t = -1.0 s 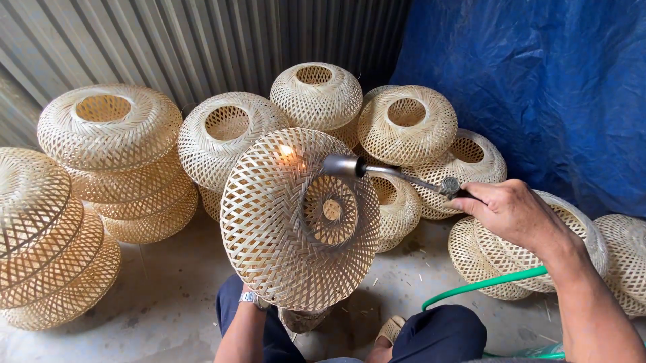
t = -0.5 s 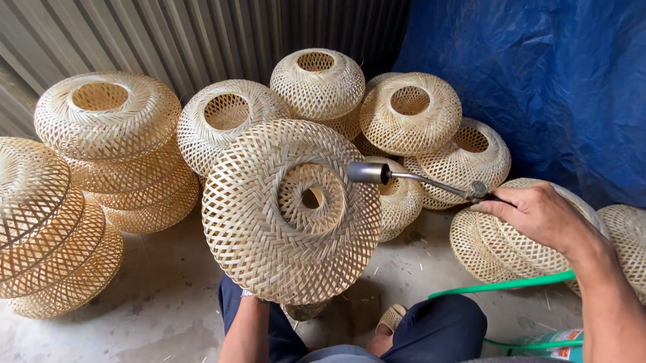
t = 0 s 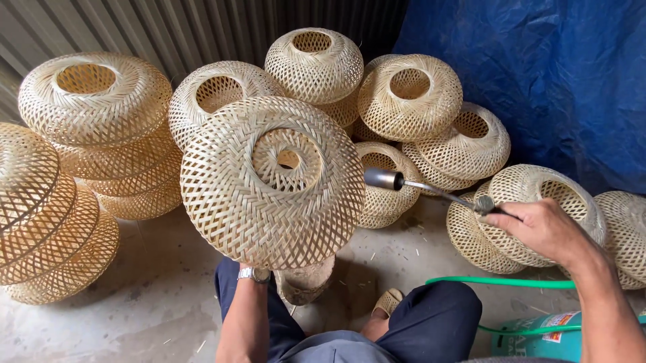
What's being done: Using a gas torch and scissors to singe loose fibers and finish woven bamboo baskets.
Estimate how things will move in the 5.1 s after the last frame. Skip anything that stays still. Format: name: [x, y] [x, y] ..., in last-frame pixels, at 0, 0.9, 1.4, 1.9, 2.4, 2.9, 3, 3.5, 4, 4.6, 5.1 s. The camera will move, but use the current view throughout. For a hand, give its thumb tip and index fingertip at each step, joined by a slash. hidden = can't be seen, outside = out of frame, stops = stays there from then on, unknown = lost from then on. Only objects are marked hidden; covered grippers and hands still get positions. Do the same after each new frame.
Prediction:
woven bamboo basket: [273, 183] [284, 181] [260, 169] [273, 166] [280, 173] [265, 171] [257, 166] [251, 165] [259, 172] [294, 198] [281, 189]
gas torch with green hose: [446, 195] [419, 179] [424, 232] [414, 200] [406, 205] [399, 244] [408, 228] [418, 213] [426, 207] [426, 161] [424, 179]
left hand: [221, 249]/[244, 233] [215, 237]/[238, 218] [222, 199]/[242, 181] [227, 199]/[243, 183] [228, 196]/[246, 181] [217, 199]/[233, 181] [218, 199]/[230, 181] [216, 198]/[238, 181] [223, 194]/[246, 184] [238, 188]/[261, 183] [234, 201]/[260, 192]
right hand: [488, 219]/[492, 220] [461, 201]/[455, 195] [465, 261]/[464, 255] [458, 233]/[457, 225] [456, 238]/[452, 227] [445, 269]/[443, 252] [448, 257]/[452, 251] [457, 239]/[464, 239] [460, 227]/[459, 235] [471, 183]/[478, 196] [466, 201]/[463, 211]

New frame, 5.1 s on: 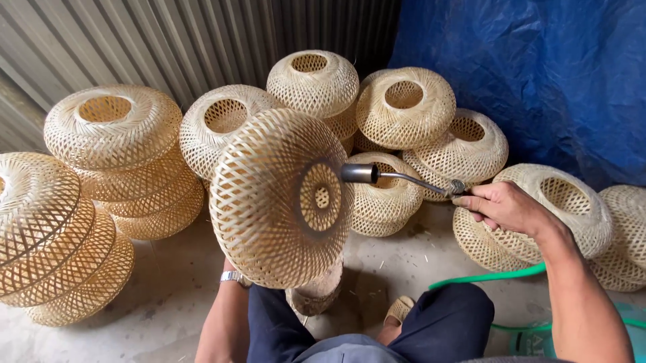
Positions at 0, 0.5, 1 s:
woven bamboo basket: [282, 199] [276, 191] [297, 204]
gas torch with green hose: [420, 183] [414, 179] [392, 152]
left hand: [236, 213]/[262, 203] [241, 212]/[263, 203] [246, 204]/[262, 194]
right hand: [462, 202]/[460, 212] [451, 200]/[465, 218] [440, 168]/[434, 173]

